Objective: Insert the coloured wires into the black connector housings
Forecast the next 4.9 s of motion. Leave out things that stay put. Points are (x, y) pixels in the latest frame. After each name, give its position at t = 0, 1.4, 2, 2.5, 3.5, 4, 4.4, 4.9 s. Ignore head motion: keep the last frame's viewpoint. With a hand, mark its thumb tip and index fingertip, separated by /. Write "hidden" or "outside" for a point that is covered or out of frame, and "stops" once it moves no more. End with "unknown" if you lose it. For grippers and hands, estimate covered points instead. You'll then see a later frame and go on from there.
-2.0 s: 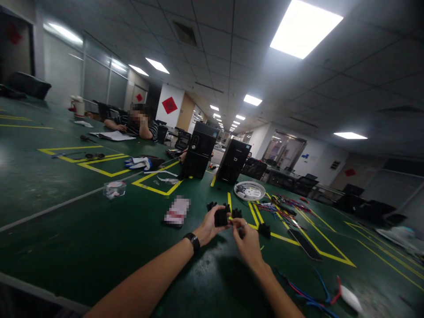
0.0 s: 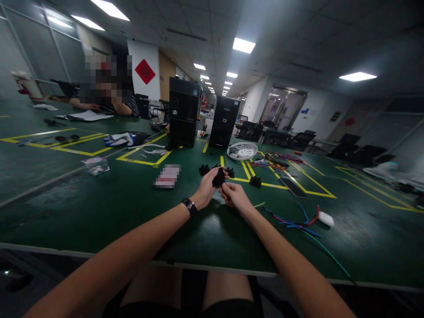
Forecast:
black connector housing: (219, 178) (209, 175) (206, 170) (217, 151) (242, 178) stops
black connector housing: (256, 181) (256, 181) (256, 181) (256, 181) (256, 181) (259, 178) (230, 154) (227, 172)
green wire with yellow tip: (244, 201) (241, 199) (245, 194) (253, 201) (220, 196) stops
blue wire: (305, 217) (305, 217) (305, 217) (305, 217) (305, 217) (305, 217) (306, 218) (270, 190)
left hand: (218, 168)/(225, 168) (202, 160)/(212, 167) (203, 158)/(212, 163) (214, 135)/(221, 142) (253, 165)/(251, 165) (260, 184)/(264, 176) (239, 161)/(232, 149) (238, 180)/(227, 165)
right hand: (221, 183)/(221, 191) (218, 188)/(214, 194) (220, 183)/(216, 191) (211, 195)/(209, 197) (224, 193)/(223, 181) (259, 207)/(256, 201) (264, 197)/(259, 193) (239, 180)/(241, 182)

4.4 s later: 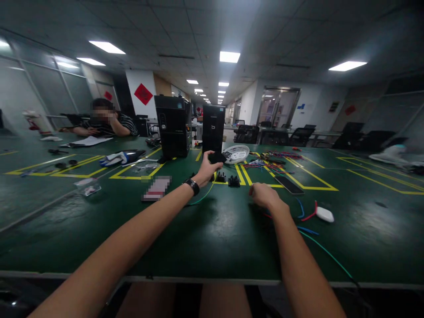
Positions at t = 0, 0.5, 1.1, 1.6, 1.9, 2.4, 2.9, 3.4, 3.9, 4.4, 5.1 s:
black connector housing: (217, 158) (214, 177) (212, 180) (212, 180) (214, 180) (216, 184) (209, 182) (175, 173) (218, 181) (244, 181) (245, 182)
blue wire: (298, 215) (252, 189) hidden hidden hidden (244, 193) (236, 197) (217, 196) (204, 203) stops
left hand: (224, 164)/(216, 153) (222, 183)/(212, 170) (219, 186)/(208, 175) (218, 185)/(207, 175) (220, 186)/(212, 172) (220, 193)/(216, 173) (207, 174)/(214, 174) (162, 165)/(175, 166) (211, 177)/(217, 177) (225, 207)/(232, 194) (201, 181)/(199, 174)
right hand: (255, 197)/(250, 194) (223, 183)/(227, 184) (214, 187)/(219, 185) (215, 185)/(221, 185) (215, 185)/(221, 187) (216, 187)/(222, 192) (209, 188)/(212, 201) (205, 187)/(202, 188) (221, 188)/(219, 171) (246, 183)/(247, 171) (283, 216)/(278, 219)

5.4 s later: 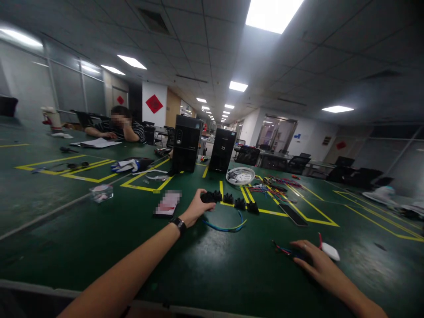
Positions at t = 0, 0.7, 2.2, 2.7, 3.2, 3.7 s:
black connector housing: (207, 197) (209, 202) stops
blue wire: hidden (273, 199) (233, 217) (232, 220) (233, 220) (231, 224)
left hand: (216, 203)/(207, 192) (220, 213)/(212, 195) (218, 215)/(214, 195) (217, 213)/(211, 193) (216, 211)/(216, 199) (216, 203)/(215, 197)
right hand: (293, 255)/(288, 247) (270, 201)/(267, 197) (223, 210)/(219, 209) (221, 211)/(218, 206) (221, 211)/(217, 207) (215, 215)/(213, 208)

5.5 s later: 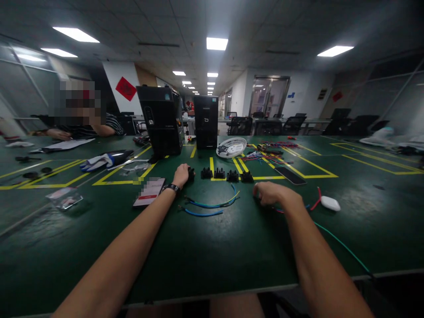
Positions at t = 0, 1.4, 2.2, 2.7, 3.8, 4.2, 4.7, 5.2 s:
black connector housing: (207, 174) (207, 170) (200, 179) (206, 185) (158, 178) (203, 186) (194, 175) hidden
black connector housing: (220, 174) (220, 174) (220, 174) (220, 174) (220, 174) (219, 173) (218, 173) (193, 181)
red wire: (308, 209) (236, 169) (226, 189) (239, 199) (235, 198) (214, 210) stops
left hand: (186, 166)/(189, 167) (214, 178)/(208, 163) (208, 187)/(200, 168) (209, 195)/(208, 171) (154, 165)/(160, 163) (190, 174)/(194, 171) (193, 182)/(197, 170) (185, 171)/(195, 172)
right hand: (263, 205)/(253, 198) (225, 166)/(221, 161) (210, 184)/(209, 180) (211, 188)/(209, 185) (213, 188)/(210, 182) (206, 193)/(201, 177) (216, 177)/(212, 162) (199, 187)/(188, 166)

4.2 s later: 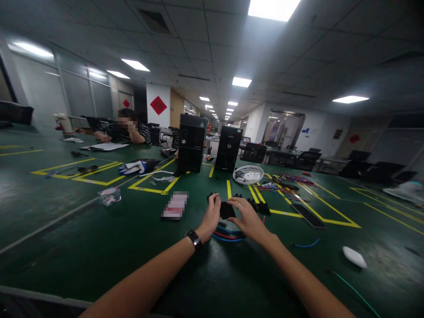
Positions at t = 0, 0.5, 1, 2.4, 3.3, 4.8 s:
black connector housing: (227, 210) (225, 200) hidden hidden hidden (222, 198)
black connector housing: (237, 199) (236, 198) (218, 203) (221, 207) (222, 210) (203, 191)
short blue wire: (306, 246) (306, 246) (306, 246) (234, 210) (236, 213) (239, 225)
left hand: (218, 197)/(219, 194) (220, 205)/(226, 195) (214, 193)/(221, 195) (219, 202)/(218, 199) (220, 202)/(219, 200) (192, 182)/(198, 183)
right hand: (228, 218)/(226, 202) (234, 202)/(232, 187) (224, 211)/(219, 190) (227, 208)/(227, 203) (229, 209)/(227, 204) (219, 216)/(216, 206)

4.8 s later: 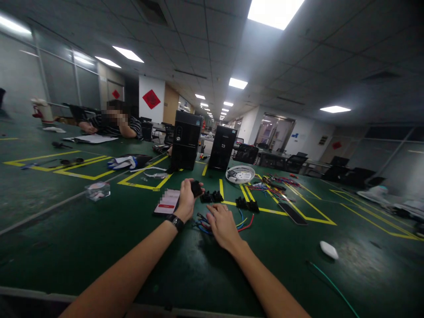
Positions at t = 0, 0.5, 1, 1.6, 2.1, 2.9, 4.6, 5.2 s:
black connector housing: (241, 203) (240, 201) (239, 200) (221, 204) (217, 209) (214, 205) hidden (239, 197)
black connector housing: (196, 188) (230, 198) stops
long green wire: (333, 284) (333, 284) hidden hidden (295, 259) (238, 214) (246, 213) (231, 227)
left hand: (186, 179)/(191, 181) (222, 209)/(220, 201) (231, 232)/(237, 224) (216, 198)/(223, 199) (215, 204)/(219, 198) (214, 203)/(215, 196) unknown
right hand: (210, 213)/(208, 203) (230, 203)/(226, 193) (244, 206)/(238, 190) (254, 227)/(248, 209) (273, 238)/(270, 238) (224, 204)/(220, 204) (243, 198)/(238, 197) (238, 204)/(235, 192)

